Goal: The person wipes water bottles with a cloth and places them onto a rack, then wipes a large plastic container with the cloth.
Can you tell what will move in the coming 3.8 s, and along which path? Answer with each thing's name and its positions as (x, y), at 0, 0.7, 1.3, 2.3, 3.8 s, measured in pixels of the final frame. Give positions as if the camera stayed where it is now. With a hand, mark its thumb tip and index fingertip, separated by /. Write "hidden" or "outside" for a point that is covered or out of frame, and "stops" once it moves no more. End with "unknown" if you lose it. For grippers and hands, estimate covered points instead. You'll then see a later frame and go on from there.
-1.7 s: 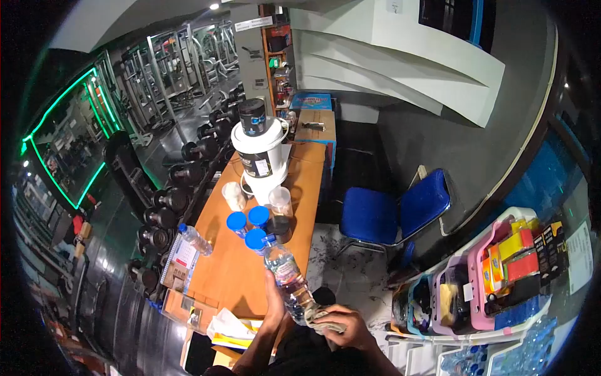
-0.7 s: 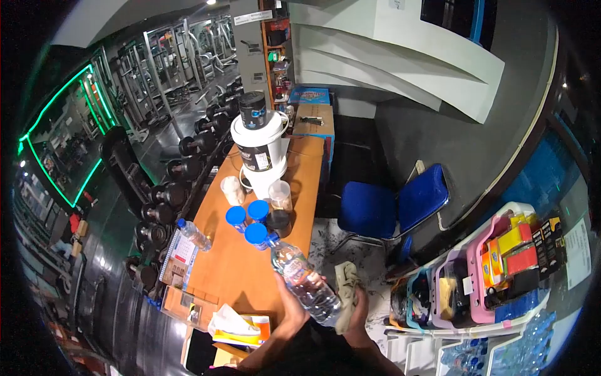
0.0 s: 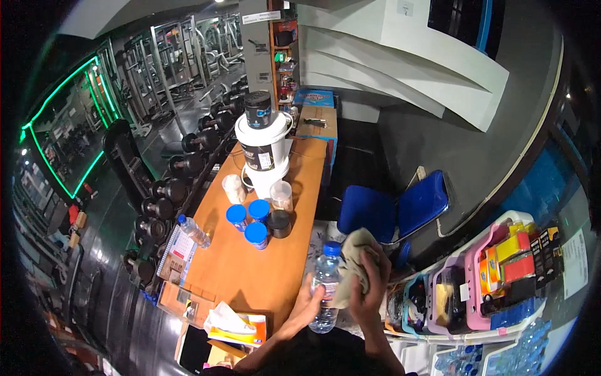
clear water bottle with blue cap: (326, 287) (319, 285) (304, 274) (316, 286) (310, 286)
beige cloth: (357, 263) (385, 258) (325, 293) (329, 268) (319, 249)
left hand: (322, 283)/(321, 275) (313, 278)/(316, 273) (295, 268)/(299, 262) (310, 279)/(310, 272) (299, 273)/(310, 269)
right hand: (356, 271)/(363, 249) (388, 265)/(399, 255) (330, 303)/(325, 293) (327, 293)/(324, 281) (320, 271)/(315, 256)

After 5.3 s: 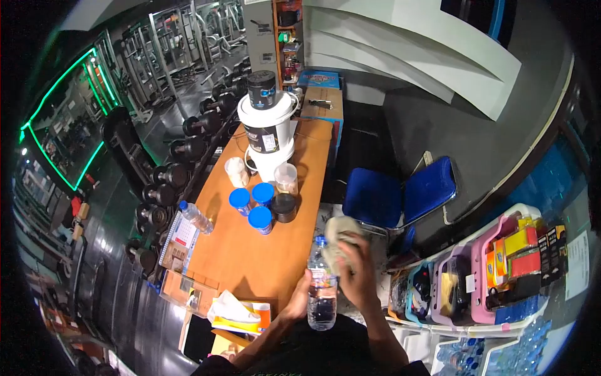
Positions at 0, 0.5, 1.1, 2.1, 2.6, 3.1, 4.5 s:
clear water bottle with blue cap: (322, 284) (305, 268) (306, 266) (307, 265) (313, 263) (296, 252) (307, 258)
beige cloth: (342, 241) (322, 316) (319, 302) (351, 283) (337, 308) (324, 320) (352, 285)
left hand: (302, 269)/(328, 275) (283, 257)/(314, 266) (284, 258)/(317, 268) (282, 248)/(319, 256) (282, 248)/(316, 247) (284, 245)/(285, 241) (279, 250)/(308, 245)
right hand: (339, 261)/(338, 246) (333, 319)/(325, 311) (324, 320)/(317, 309) (346, 305)/(345, 293) (339, 291)/(331, 286) (332, 317)/(322, 304) (357, 285)/(359, 271)

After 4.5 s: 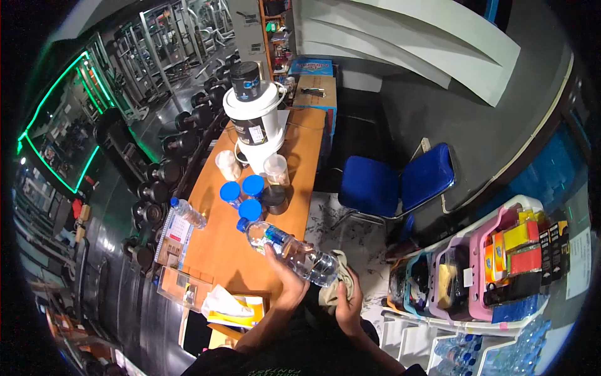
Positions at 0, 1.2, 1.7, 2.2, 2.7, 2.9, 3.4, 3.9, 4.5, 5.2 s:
clear water bottle with blue cap: (289, 254) (313, 287) (324, 300) (325, 331) outside outside outside outside hidden hidden
beige cloth: (337, 282) (335, 259) (346, 287) (351, 335) outside outside outside outside (447, 375) outside
left hand: (260, 246)/(291, 240) (329, 301)/(311, 267) (331, 317)/(322, 282) (335, 346)/(332, 312) outside/(362, 373) outside outside outside/(460, 375) (450, 369)/(452, 370) (444, 371)/(442, 366)
right hand: (342, 283)/(344, 267) (328, 292)/(329, 272) (344, 286)/(346, 275) (343, 350)/(346, 335) outside outside outside outside (457, 372)/(457, 372) outside

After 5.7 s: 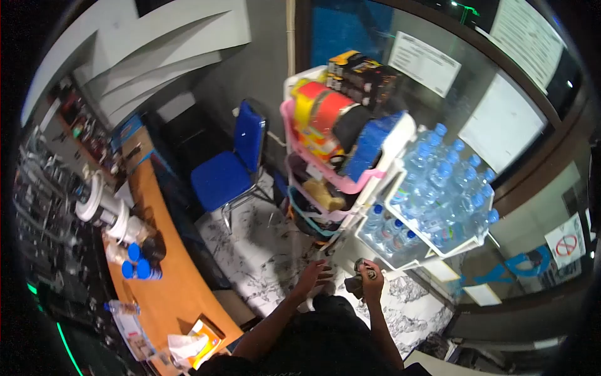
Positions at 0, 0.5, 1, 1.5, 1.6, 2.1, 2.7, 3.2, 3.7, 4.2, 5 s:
clear water bottle with blue cap: (123, 308) (123, 308) (123, 308) (121, 309) (117, 307) (133, 300) (167, 332) (184, 349) (193, 356) (178, 355) (165, 333)
beige cloth: (361, 278) (264, 300) (161, 303) (138, 294) (140, 292) (113, 259) (140, 318) (158, 341) (157, 346) (208, 366) (197, 347)
left hand: (321, 264)/(325, 262) (219, 301)/(222, 293) (128, 309)/(129, 308) (122, 299)/(117, 310) (118, 298)/(115, 308) (133, 293)/(126, 295) (174, 333)/(154, 323) (194, 356)/(173, 343) (184, 360)/(179, 341) (167, 360)/(168, 346) (151, 346)/(159, 325)
right hand: (362, 267)/(365, 263) (256, 287)/(259, 289) (152, 301)/(153, 299) (133, 296)/(134, 295) (135, 295)/(136, 294) (111, 255)/(111, 246) (130, 314)/(135, 314) (148, 334)/(148, 333) (171, 352)/(151, 349) (221, 368)/(206, 374) (213, 347)/(196, 357)

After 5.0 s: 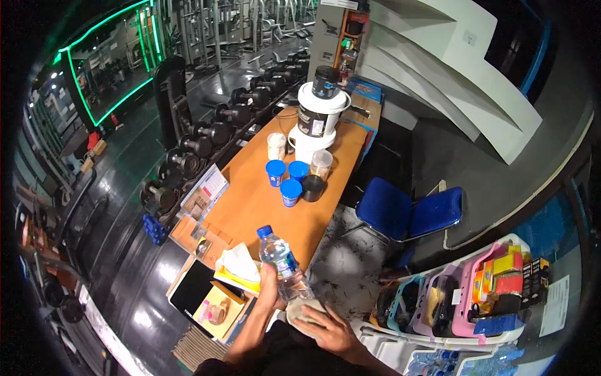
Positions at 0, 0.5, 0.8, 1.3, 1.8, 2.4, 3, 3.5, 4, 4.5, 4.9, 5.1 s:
clear water bottle with blue cap: (285, 269) (322, 294) (278, 272) (316, 293) (299, 259) (312, 247) (350, 253) (364, 229) (355, 220) (380, 225) (373, 232) (382, 237)
beige cloth: (305, 315) (327, 254) (303, 312) (322, 248) (325, 303) (332, 283) (368, 239) (399, 239) (366, 262) (395, 246) (398, 243) (400, 225)
left hand: (261, 262)/(286, 257) (304, 276)/(316, 263) (255, 263)/(286, 264) (302, 271)/(309, 265) (276, 243)/(304, 250) (283, 233)/(313, 239) (329, 240)/(345, 244) (337, 214)/(363, 226) (324, 204)/(350, 215) (339, 221)/(367, 222) (354, 234)/(355, 228) (367, 246)/(363, 235)
right hand: (314, 327)/(296, 321) (323, 275)/(321, 256) (308, 330)/(293, 318) (312, 271)/(315, 246) (325, 319)/(318, 302) (328, 306)/(321, 288) (361, 259)/(362, 237) (390, 251)/(396, 234) (368, 279)/(362, 267) (389, 255)/(389, 245) (387, 254)/(400, 241) (389, 245)/(396, 225)

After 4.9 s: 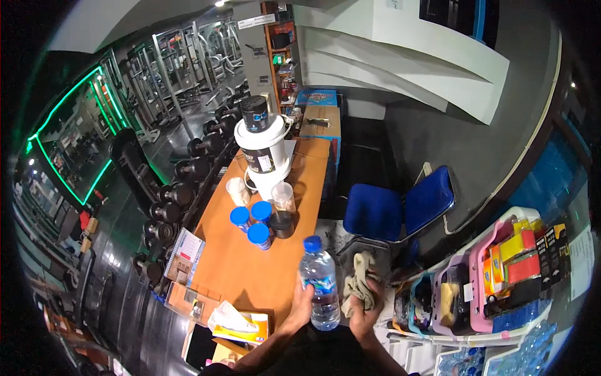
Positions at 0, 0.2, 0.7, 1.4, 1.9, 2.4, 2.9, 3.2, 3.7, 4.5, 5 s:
clear water bottle with blue cap: (320, 284) (325, 294) (305, 281) (304, 283) (295, 280) (304, 291) (315, 303) (298, 280) (312, 294) (306, 286) (303, 265)
beige cloth: (362, 282) (349, 270) (337, 311) (326, 307) (308, 325) (313, 290) (328, 261) (306, 318) (308, 280) (309, 299) (313, 298)
left hand: (309, 284)/(315, 271) (324, 295)/(321, 281) (282, 270)/(316, 277) (281, 269)/(315, 277) (277, 268)/(306, 280) (285, 274)/(313, 276) (300, 280)/(324, 287) (275, 267)/(306, 274) (297, 279)/(318, 283) (285, 271)/(317, 278) (292, 259)/(314, 265)
right hand: (352, 297)/(363, 280) (342, 295)/(341, 275) (343, 331)/(333, 317) (333, 325)/(322, 314) (315, 343)/(304, 330) (313, 314)/(303, 297) (326, 279)/(322, 261) (316, 338)/(299, 325) (320, 302)/(303, 287) (320, 318)/(302, 308) (317, 320)/(305, 310)

